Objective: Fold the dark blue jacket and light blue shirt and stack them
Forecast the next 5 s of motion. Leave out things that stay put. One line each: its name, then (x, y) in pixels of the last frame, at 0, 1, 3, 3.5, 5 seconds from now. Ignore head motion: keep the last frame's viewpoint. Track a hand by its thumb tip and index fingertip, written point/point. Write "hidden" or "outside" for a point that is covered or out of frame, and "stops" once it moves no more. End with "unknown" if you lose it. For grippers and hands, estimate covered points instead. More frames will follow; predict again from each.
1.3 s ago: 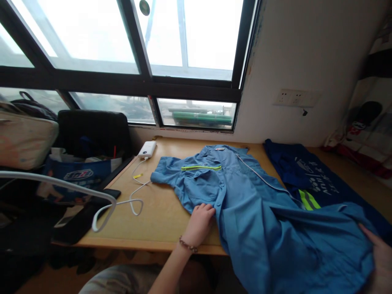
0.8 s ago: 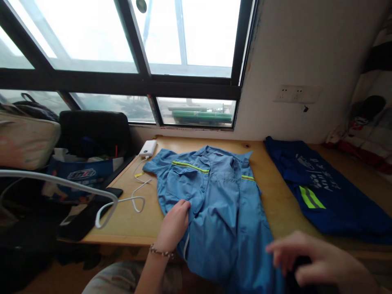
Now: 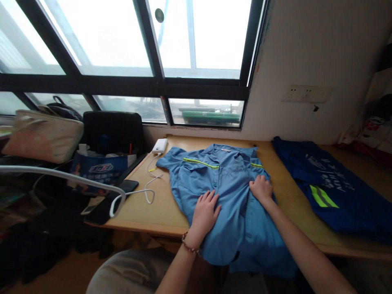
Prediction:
left hand: (220, 205)/(221, 195) (223, 209)/(225, 199) (226, 171)/(224, 171) stops

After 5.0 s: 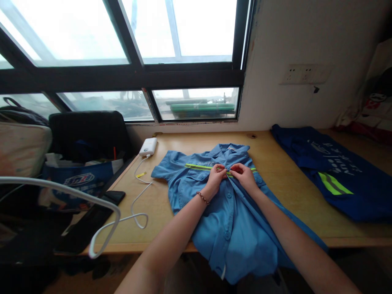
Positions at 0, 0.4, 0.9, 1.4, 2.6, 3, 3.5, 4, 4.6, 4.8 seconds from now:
left hand: (229, 170)/(224, 168) (229, 172)/(223, 168) (229, 172)/(224, 167) (230, 173)/(225, 167) (226, 172)/(226, 162) (229, 190)/(228, 185) (231, 185)/(227, 185) (226, 188)/(226, 182) (230, 185)/(226, 182) (229, 184)/(224, 182)
right hand: (230, 171)/(231, 169) (232, 170)/(230, 168) (232, 170)/(230, 168) (231, 172)/(228, 167) (241, 190)/(240, 188) (238, 188)/(239, 188) (234, 179)/(232, 182) (226, 193)/(226, 187) (236, 179)/(231, 183) (237, 176)/(229, 181)

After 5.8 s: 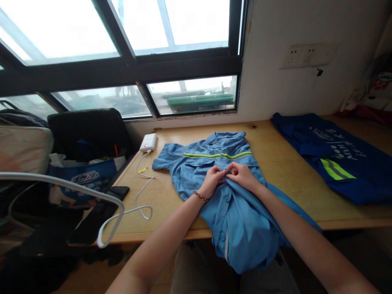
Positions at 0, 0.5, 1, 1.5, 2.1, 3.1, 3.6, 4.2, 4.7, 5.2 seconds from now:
light blue shirt: (230, 191) (230, 191) (230, 191) (230, 186) (239, 185) (238, 193) (240, 194) (232, 192) (236, 176) (237, 180)
left hand: (228, 171)/(221, 172) (225, 173)/(219, 169) (227, 174)/(219, 167) (226, 162)/(221, 155) (222, 169)/(222, 160) (184, 208)/(193, 201) (282, 284)/(259, 285) (227, 195)/(229, 197) (233, 174)/(231, 171) (236, 173)/(232, 171)
right hand: (227, 175)/(228, 172) (227, 176)/(227, 170) (228, 175)/(224, 168) (236, 179)/(233, 176) (282, 182)/(273, 185) (276, 266)/(263, 245) (283, 261)/(272, 251) (238, 201)/(235, 190) (242, 165)/(241, 161) (241, 163)/(241, 160)

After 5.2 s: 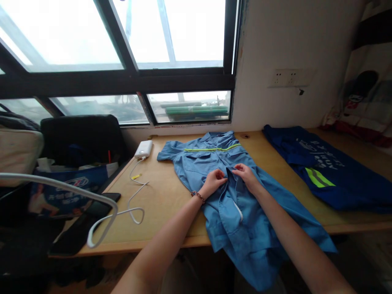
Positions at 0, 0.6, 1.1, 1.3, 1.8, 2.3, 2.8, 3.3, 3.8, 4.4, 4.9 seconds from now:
left hand: (227, 179)/(224, 178) (228, 177)/(224, 177) (228, 177)/(224, 177) (227, 175)/(225, 177) (225, 175)/(219, 172) (225, 178)/(220, 171) (228, 181)/(224, 172) (228, 177)/(226, 173) (225, 170)/(223, 167) (224, 189)/(225, 169) (218, 188)/(221, 186)
right hand: (232, 170)/(233, 168) (230, 173)/(229, 168) (230, 173)/(229, 163) (229, 177)/(226, 165) (227, 178)/(223, 170) (226, 176)/(222, 171) (230, 175)/(225, 173) (234, 170)/(232, 168) (229, 193)/(229, 191) (231, 197)/(234, 198) (240, 187)/(236, 187)

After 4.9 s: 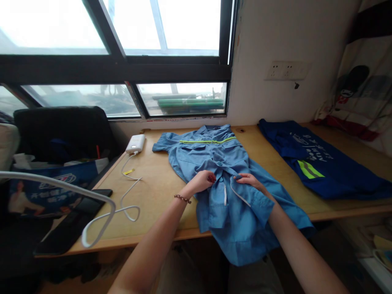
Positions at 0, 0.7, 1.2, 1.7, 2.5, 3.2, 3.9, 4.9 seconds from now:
left hand: (214, 181)/(217, 180) (227, 188)/(225, 188) (230, 182)/(228, 182) (232, 181)/(227, 184) (228, 179)/(224, 177) (231, 182)/(227, 179) (229, 184)/(225, 174) (240, 205)/(234, 172)
right hand: (236, 180)/(232, 180) (230, 186)/(226, 184) (234, 179)/(231, 180) (229, 183)/(232, 185) (227, 184)/(233, 184) (230, 179)/(234, 189) (228, 211)/(231, 204) (253, 198)/(252, 199)

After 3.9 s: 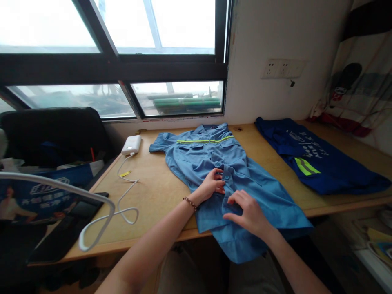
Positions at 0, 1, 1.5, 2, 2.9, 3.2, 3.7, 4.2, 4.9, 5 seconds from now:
left hand: (227, 183)/(224, 173) (239, 203)/(232, 171) (227, 197)/(226, 169) (240, 194)/(243, 190) (242, 195)/(240, 191) (238, 184)/(234, 184) (235, 181)/(229, 179) (236, 181)/(233, 181) (232, 183)/(232, 182) (232, 183)/(232, 182)
right hand: (227, 210)/(230, 203) (251, 196)/(250, 197) (247, 165)/(244, 165) (245, 169)/(242, 172) (244, 179)/(245, 186) (242, 174)/(239, 179) (239, 178)/(238, 185) (239, 178)/(236, 179) (234, 183)/(234, 184) (233, 184)/(234, 184)

